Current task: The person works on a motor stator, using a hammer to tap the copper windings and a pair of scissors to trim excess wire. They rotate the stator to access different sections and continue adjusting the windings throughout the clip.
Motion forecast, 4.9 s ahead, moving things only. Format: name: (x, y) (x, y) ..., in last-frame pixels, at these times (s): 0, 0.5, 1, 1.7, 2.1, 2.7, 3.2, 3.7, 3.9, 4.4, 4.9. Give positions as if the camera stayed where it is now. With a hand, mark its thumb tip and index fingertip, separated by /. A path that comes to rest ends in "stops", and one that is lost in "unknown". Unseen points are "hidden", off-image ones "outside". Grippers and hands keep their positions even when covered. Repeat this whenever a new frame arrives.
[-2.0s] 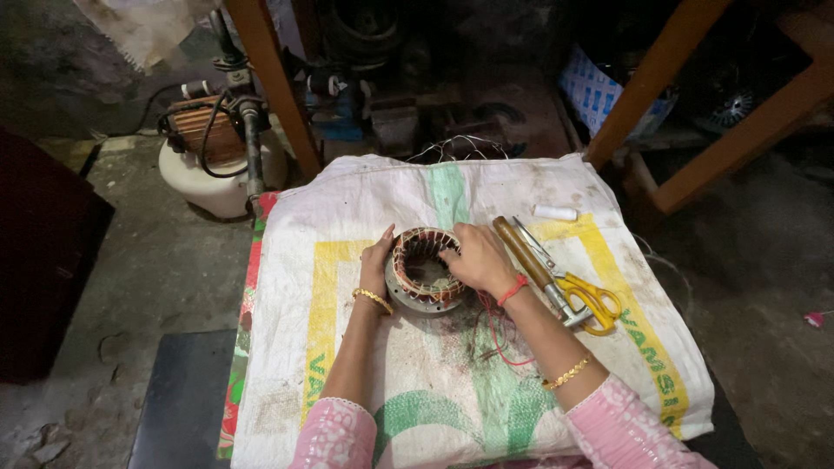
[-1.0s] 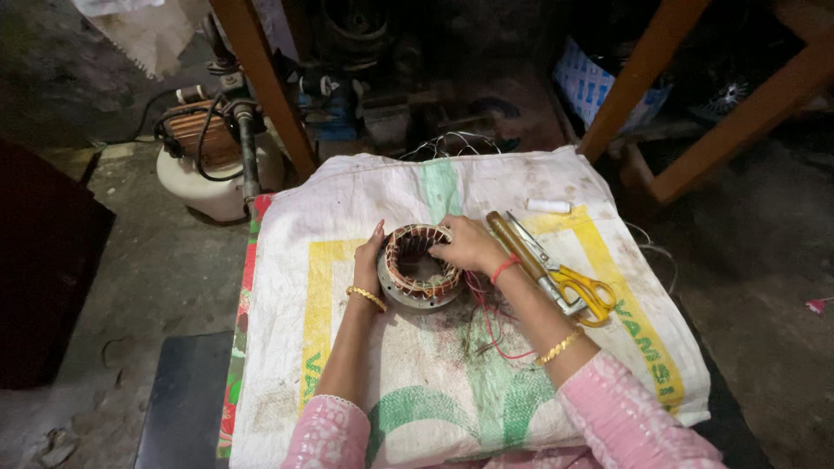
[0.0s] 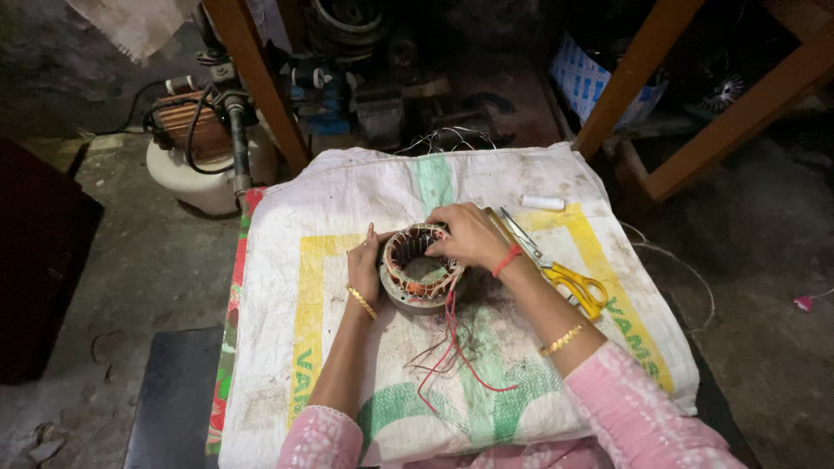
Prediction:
left hand: (370, 235)/(399, 237) (376, 241)/(397, 245) stops
right hand: (431, 252)/(434, 224) (430, 246)/(429, 224) (427, 247)/(432, 232) (410, 248)/(412, 220) (416, 247)/(410, 233) (415, 248)/(413, 236) (426, 250)/(426, 228) stops

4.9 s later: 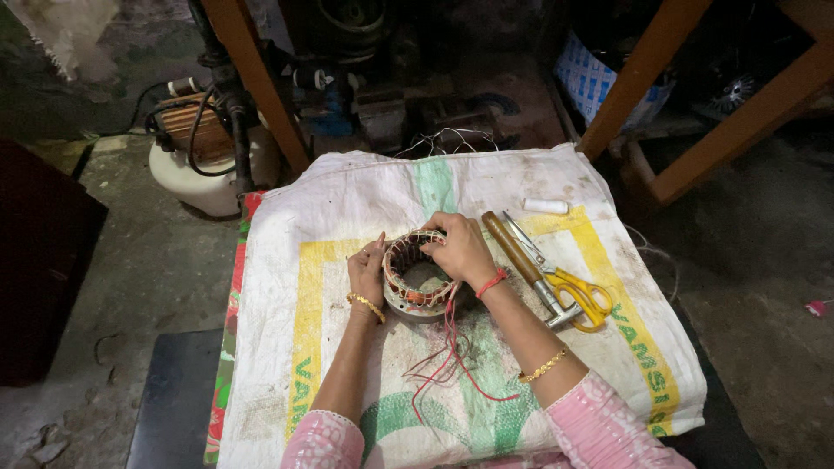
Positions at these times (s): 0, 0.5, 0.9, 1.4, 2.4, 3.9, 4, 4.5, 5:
right hand: (423, 248)/(427, 230) (422, 246)/(426, 231) (417, 276)/(416, 243) (410, 274)/(425, 242) (431, 241)/(428, 227) (426, 239)/(438, 229) (427, 238)/(438, 228) (423, 239)/(440, 234) (427, 254)/(441, 228)

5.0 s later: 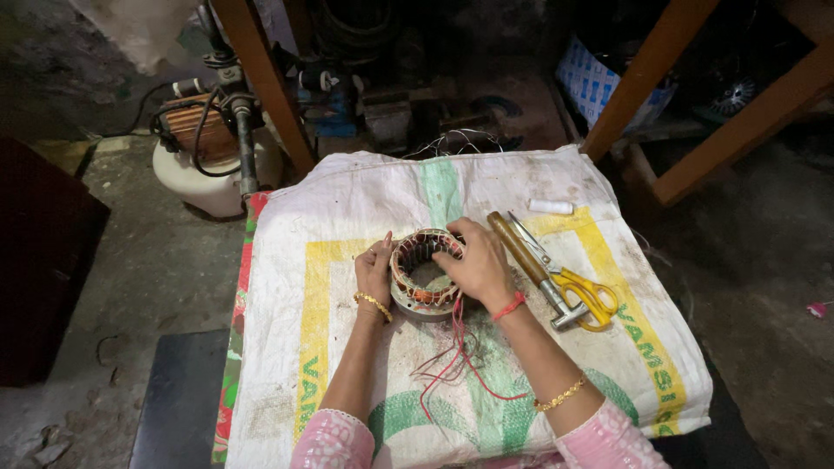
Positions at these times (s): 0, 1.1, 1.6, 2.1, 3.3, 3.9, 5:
left hand: (387, 241)/(402, 245) (388, 242)/(403, 252) (389, 242)/(404, 249) (387, 242)/(403, 247) (406, 235)/(410, 249) (404, 241)/(405, 256) (401, 244)/(405, 257)
right hand: (436, 253)/(450, 227) (437, 248)/(446, 230) (436, 239)/(452, 240) (436, 237)/(451, 217) (458, 273)/(473, 249) (447, 259)/(450, 227) (422, 253)/(420, 237)

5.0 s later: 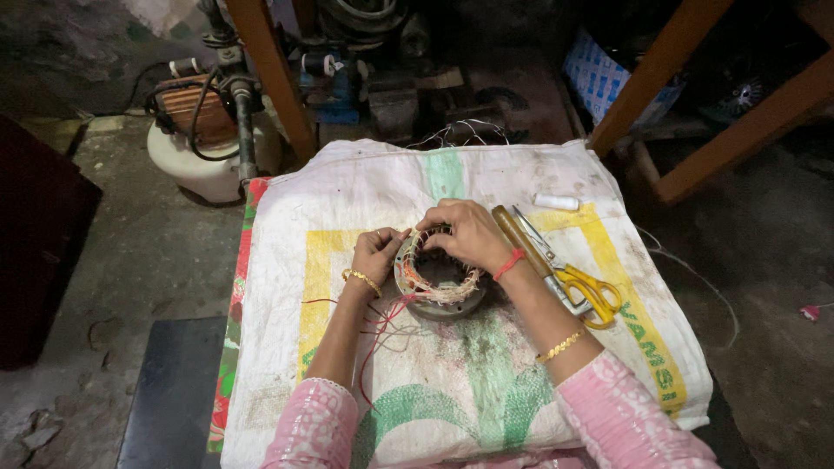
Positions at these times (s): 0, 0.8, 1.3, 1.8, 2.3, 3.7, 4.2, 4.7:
left hand: (405, 235)/(408, 248) (403, 238)/(408, 245) (402, 238)/(409, 248) (406, 234)/(405, 251) (406, 235)/(404, 254) (442, 279)/(436, 280) (414, 264)/(411, 271) (382, 269)/(383, 271)
right hand: (426, 245)/(425, 229) (427, 249)/(408, 240) (427, 249)/(412, 243) (450, 306)/(443, 261) (438, 313)/(441, 291) (461, 275)/(465, 273) (487, 252)/(489, 257) (509, 249)/(510, 226)

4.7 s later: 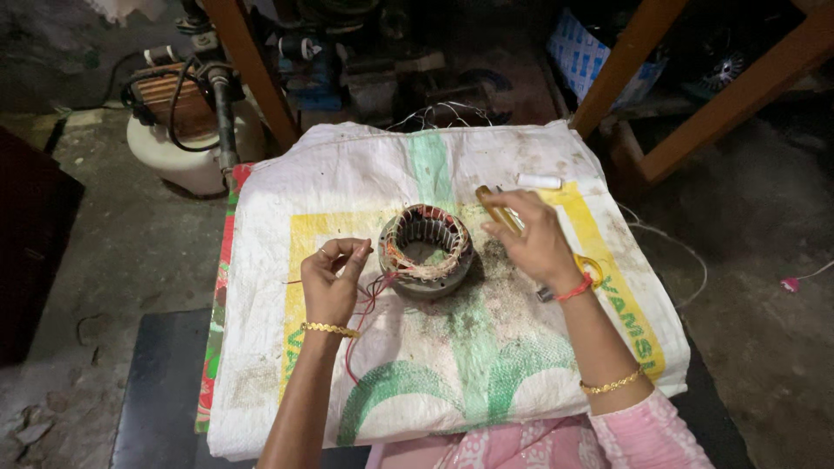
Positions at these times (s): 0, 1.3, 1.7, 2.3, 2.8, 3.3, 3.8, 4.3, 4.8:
left hand: (364, 248)/(365, 251) (460, 214)/(453, 205) (461, 211)/(449, 212) (445, 213)/(442, 209) (431, 186)/(438, 188) (420, 210)/(425, 197) (415, 209)/(424, 198) (415, 211)/(424, 200) (459, 216)/(444, 208)
right hand: (487, 224)/(488, 201) (525, 243)/(522, 229) (524, 247)/(521, 233) (523, 243)/(520, 230) (524, 242)/(520, 230) (460, 212)/(464, 188) (436, 213)/(448, 213) (446, 203)/(458, 210) (561, 202)/(561, 206)

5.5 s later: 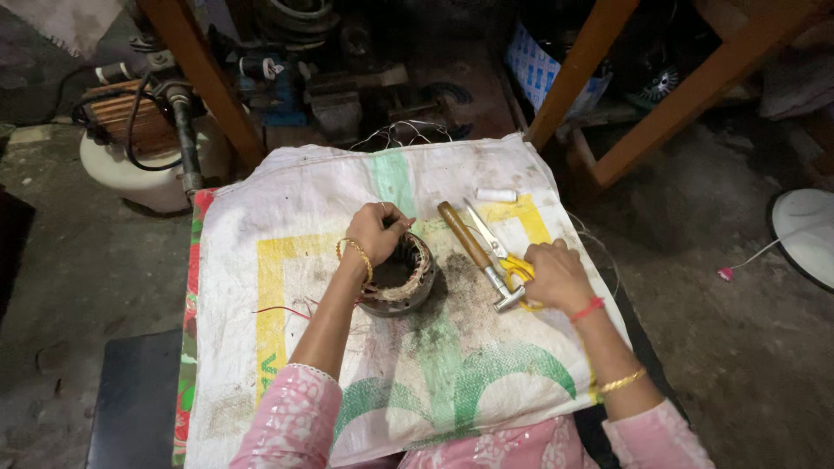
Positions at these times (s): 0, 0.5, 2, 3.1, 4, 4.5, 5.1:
yellow-handled scissors: (507, 259) (506, 255) (502, 283) (484, 276) (443, 256) stops
left hand: (412, 222)/(401, 228) (410, 218)/(400, 225) (455, 189)/(460, 153) (412, 222)/(405, 220) (427, 228)/(409, 222) stops
right hand: (529, 281)/(533, 265) (523, 277)/(527, 260) (560, 323)/(517, 279) (515, 317)/(499, 278) (467, 291)/(455, 257) (474, 286)/(460, 257) (466, 286)/(453, 259)

